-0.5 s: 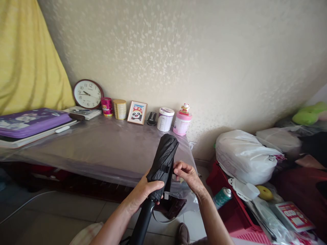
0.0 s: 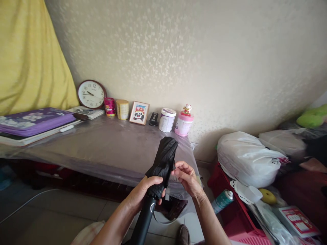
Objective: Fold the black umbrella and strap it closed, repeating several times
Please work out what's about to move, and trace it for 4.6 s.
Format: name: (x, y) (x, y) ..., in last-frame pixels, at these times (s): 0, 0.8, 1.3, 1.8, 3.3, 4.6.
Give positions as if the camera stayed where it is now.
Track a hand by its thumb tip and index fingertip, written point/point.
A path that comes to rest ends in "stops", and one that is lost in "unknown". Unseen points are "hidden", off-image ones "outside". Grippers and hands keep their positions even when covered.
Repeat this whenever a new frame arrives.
black folding umbrella: (160, 174) (163, 173) (163, 175) (162, 174) (179, 188) (166, 173)
left hand: (162, 178)/(165, 186) (165, 179)/(166, 176) (166, 186)/(166, 170) (165, 185)/(165, 167) (172, 181)/(173, 181) (163, 186)/(158, 167)
right hand: (177, 171)/(175, 165) (180, 170)/(178, 171) (173, 173)/(171, 174) (170, 172)/(169, 171) (200, 157)/(194, 158) (172, 167)/(170, 160)

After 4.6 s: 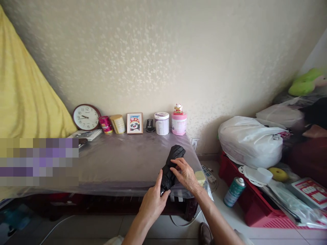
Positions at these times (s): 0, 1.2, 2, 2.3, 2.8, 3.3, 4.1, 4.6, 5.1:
black folding umbrella: (168, 176) (167, 175) (167, 174) (168, 174) (166, 172) (168, 170) (165, 171) (169, 169) (168, 168)
left hand: (167, 189)/(160, 171) (150, 173)/(156, 169) (168, 180)/(163, 168) (171, 189)/(165, 168) (167, 183)/(157, 168) (168, 181)/(162, 170) (162, 191)/(154, 169) (158, 188)/(158, 168) (156, 188)/(157, 167)
right hand: (172, 168)/(169, 162) (172, 165)/(168, 162) (171, 164)/(167, 161) (169, 163)/(167, 162) (183, 167)/(184, 171) (180, 165)/(176, 161) (172, 176)/(159, 167) (190, 163)/(181, 157) (191, 165)/(184, 160)

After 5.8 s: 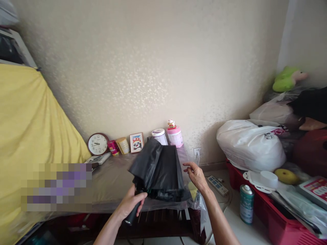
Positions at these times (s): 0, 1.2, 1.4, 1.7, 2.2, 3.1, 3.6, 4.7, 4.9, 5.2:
black folding umbrella: (155, 174) (162, 175) (160, 172) (162, 178) (166, 179) (165, 181) (168, 183) (168, 183) (170, 182) (167, 180)
left hand: (147, 192)/(145, 186) (149, 194)/(143, 207) (154, 190)/(149, 203) (158, 193)/(154, 197) (160, 197)/(158, 188) (159, 203)/(157, 188) (159, 204)/(157, 186) stops
right hand: (189, 169)/(183, 166) (181, 180)/(178, 184) (176, 179)/(176, 182) (185, 181)/(185, 184) (198, 178)/(198, 182) (159, 156)/(152, 156) (156, 159)/(155, 161) (159, 173)/(160, 175) (163, 162)/(166, 165) (168, 152)/(167, 153)

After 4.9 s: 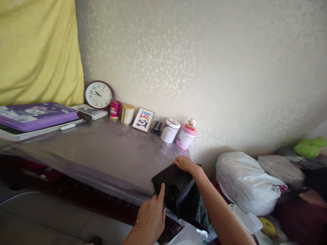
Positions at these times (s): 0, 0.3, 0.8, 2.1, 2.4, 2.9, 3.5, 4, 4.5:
black folding umbrella: (176, 188) (177, 186) (176, 185) (167, 180) stops
left hand: (160, 209)/(163, 185) (161, 209)/(163, 184) (162, 208)/(162, 183) (159, 203)/(155, 180) (158, 204)/(156, 182) (158, 204)/(158, 181) (158, 205)/(162, 182) (159, 203)/(159, 181) (159, 204)/(158, 184)
right hand: (174, 161)/(174, 165) (190, 156)/(185, 155) (201, 171)/(203, 167) (174, 155)/(176, 150) (161, 156)/(166, 150) (160, 161)/(165, 152) (163, 168)/(159, 168) (169, 158)/(166, 156) (150, 178)/(147, 182)

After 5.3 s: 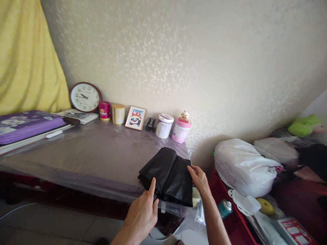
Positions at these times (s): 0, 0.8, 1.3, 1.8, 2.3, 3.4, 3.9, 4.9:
right hand: (188, 167)/(188, 168) (178, 151)/(178, 150) (166, 148)/(168, 146) unknown

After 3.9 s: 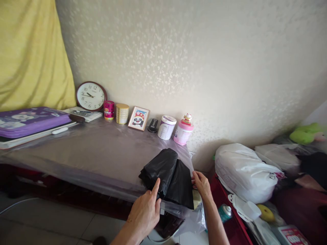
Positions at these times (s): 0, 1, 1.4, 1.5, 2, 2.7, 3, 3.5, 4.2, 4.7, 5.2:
right hand: (193, 172)/(191, 173) (189, 170)/(185, 171) (184, 159)/(182, 161) (180, 155)/(178, 157) (163, 152)/(162, 151) (163, 161)/(159, 160) (165, 160)/(162, 157) (170, 161)/(166, 158) (188, 169)/(185, 171) (185, 171)/(182, 166) (178, 181)/(176, 185)

